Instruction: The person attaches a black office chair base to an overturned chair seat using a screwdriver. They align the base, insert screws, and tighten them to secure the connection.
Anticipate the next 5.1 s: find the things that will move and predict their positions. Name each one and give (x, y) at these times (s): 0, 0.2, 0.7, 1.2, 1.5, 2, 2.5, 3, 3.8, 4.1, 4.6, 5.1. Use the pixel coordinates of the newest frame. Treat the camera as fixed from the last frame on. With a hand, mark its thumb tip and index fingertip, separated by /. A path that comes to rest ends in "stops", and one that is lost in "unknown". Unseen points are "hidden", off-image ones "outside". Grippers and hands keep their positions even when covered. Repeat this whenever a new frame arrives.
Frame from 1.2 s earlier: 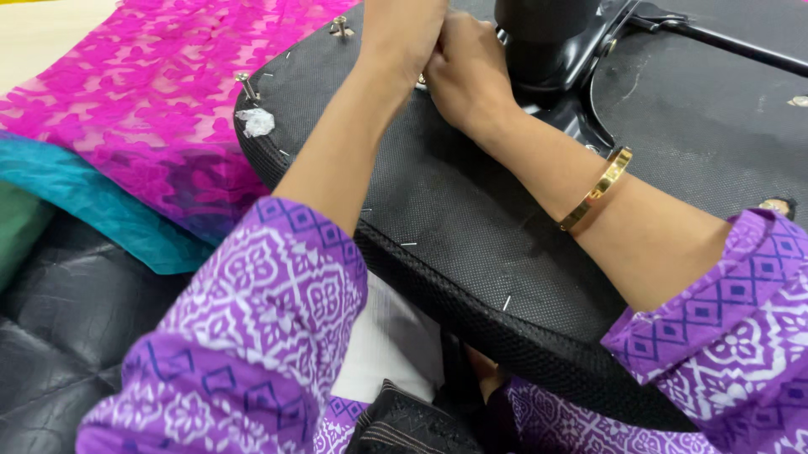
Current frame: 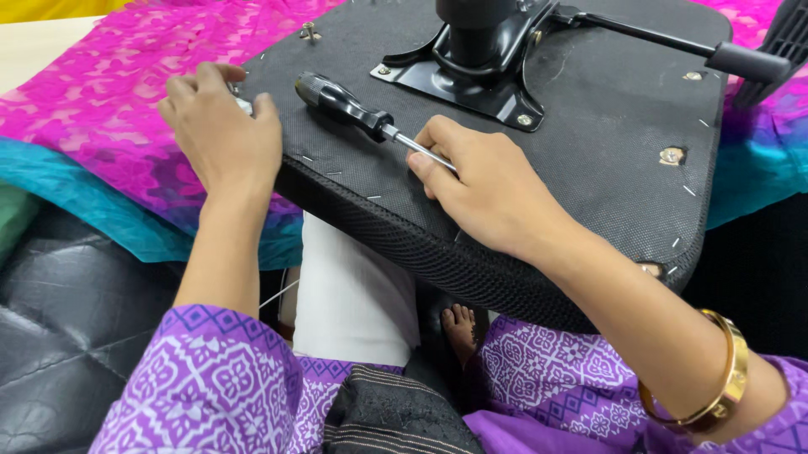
black-handled screwdriver: (376, 125) (377, 128) (376, 124) (379, 122) (381, 123) (380, 123) (381, 123) (382, 122) (383, 120) (385, 121) (415, 92) hidden
left hand: (267, 99)/(241, 80) (256, 99)/(231, 88) (245, 83)/(214, 79) (238, 57)/(222, 68) (238, 61)/(229, 52) (240, 65)/(217, 43) (247, 68)/(223, 46) (234, 75)/(214, 41) (248, 66)/(209, 36) (233, 68)/(225, 34) (324, 90)/(314, 68) (428, 189)/(399, 137)
right hand: (413, 161)/(421, 164) (414, 166)/(422, 154) (430, 151)/(434, 142) (429, 149)/(435, 140) (430, 149)/(436, 141) (430, 149)/(435, 141) (430, 150)/(436, 140) (430, 149)/(436, 140) (433, 148)/(438, 139) (432, 149)/(438, 140) (469, 113)/(464, 132) (301, 49)/(318, 35)

